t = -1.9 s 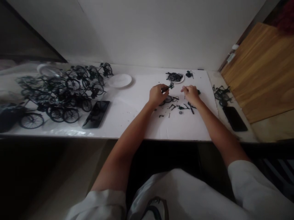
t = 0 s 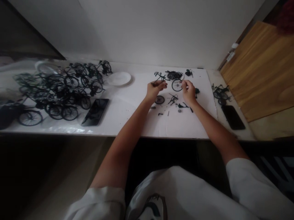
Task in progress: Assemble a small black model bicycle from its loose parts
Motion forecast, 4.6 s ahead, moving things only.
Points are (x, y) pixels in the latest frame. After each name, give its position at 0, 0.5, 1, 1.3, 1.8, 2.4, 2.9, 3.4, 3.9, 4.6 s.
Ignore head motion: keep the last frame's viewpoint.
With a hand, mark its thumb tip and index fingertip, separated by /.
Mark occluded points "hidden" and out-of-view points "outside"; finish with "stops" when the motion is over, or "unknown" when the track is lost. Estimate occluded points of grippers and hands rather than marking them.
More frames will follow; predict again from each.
black model bicycle frame: (162, 78) (164, 79) (167, 82) (168, 82) (168, 82) (163, 80) (160, 80) (161, 79) (163, 80) (164, 80)
black spoked model wheel: (177, 85) (178, 84) (176, 85) (176, 85) (176, 86) (171, 82) (168, 81) (169, 81) (171, 80) (172, 81)
left hand: (167, 82)/(165, 83) (169, 83)/(167, 84) (171, 86)/(170, 86) (172, 88)/(171, 88) (172, 88)/(170, 88) (167, 84)/(166, 86) (165, 83)/(163, 85) (166, 83)/(164, 84) (167, 83)/(165, 85) (169, 84)/(167, 86)
right hand: (183, 81)/(179, 83) (184, 80)/(180, 82) (183, 80)/(179, 82) (183, 80)/(179, 83) (181, 82)/(178, 84) (179, 84)/(177, 83) (166, 103)/(165, 102) (166, 103)/(165, 105) (171, 90)/(173, 92) (169, 89)/(171, 93)

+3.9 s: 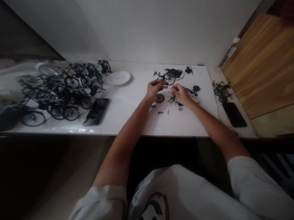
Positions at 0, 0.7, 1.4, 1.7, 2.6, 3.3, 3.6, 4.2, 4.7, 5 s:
black model bicycle frame: (162, 78) (164, 78) (163, 78) (163, 78) (164, 79) (166, 80) stops
black spoked model wheel: (170, 78) (172, 79) (171, 79) (172, 79) (172, 80) (174, 83) stops
left hand: (167, 81)/(164, 83) (169, 82)/(167, 84) (168, 83)/(167, 84) (168, 83)/(166, 84) (169, 84)/(167, 85) (170, 85)/(168, 86) (173, 89)/(169, 87) stops
right hand: (171, 88)/(173, 90) (169, 87)/(171, 91) (170, 86)/(172, 91) (170, 87)/(171, 91) (170, 88)/(173, 91) (173, 83)/(176, 86) (174, 83)/(176, 85) (177, 80)/(178, 78) (176, 80)/(175, 83) (177, 80)/(176, 83)

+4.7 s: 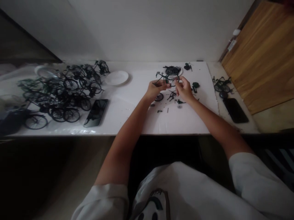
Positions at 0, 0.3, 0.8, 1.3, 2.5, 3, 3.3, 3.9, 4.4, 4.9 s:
black model bicycle frame: (164, 78) (165, 78) (165, 78) (165, 78) (160, 75) (158, 75) (158, 75) (161, 78) stops
black spoked model wheel: (173, 81) (173, 81) (173, 81) (173, 80) (168, 76) (166, 75) (166, 75) (168, 78) stops
left hand: (170, 85)/(168, 84) (170, 86)/(168, 83) (170, 86)/(168, 84) (170, 85)/(168, 84) (167, 81)/(164, 81) (166, 80)/(162, 80) (165, 80)/(163, 80) (166, 84)/(162, 86) (166, 84)/(165, 85) (166, 84)/(164, 84)
right hand: (173, 78)/(174, 80) (175, 77)/(175, 80) (173, 78)/(174, 81) (174, 78)/(175, 81) (174, 79)/(173, 84) (169, 93)/(168, 93) (169, 92)/(169, 94) (169, 92)/(169, 94) (173, 89)/(170, 90) (172, 84)/(171, 85)

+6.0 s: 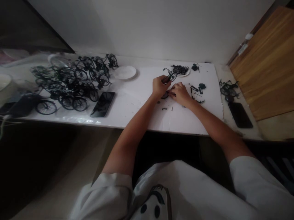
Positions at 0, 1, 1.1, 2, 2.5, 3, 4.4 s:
black spoked model wheel: (173, 76) (179, 78) stops
left hand: (170, 82)/(168, 83) (177, 83)/(173, 83) stops
right hand: (169, 94)/(167, 92) (181, 80)/(181, 80) stops

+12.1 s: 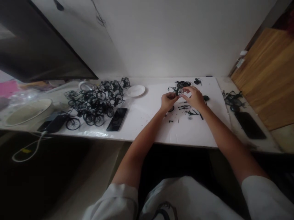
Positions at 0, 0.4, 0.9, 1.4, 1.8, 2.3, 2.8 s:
black model bicycle frame: (175, 91) (176, 92) (178, 95) stops
right hand: (182, 94)/(182, 89) (184, 95)/(183, 94) (186, 93)/(185, 99) (186, 93)/(187, 92) (186, 93)/(187, 93) (183, 95)/(184, 95) (184, 94)/(183, 100)

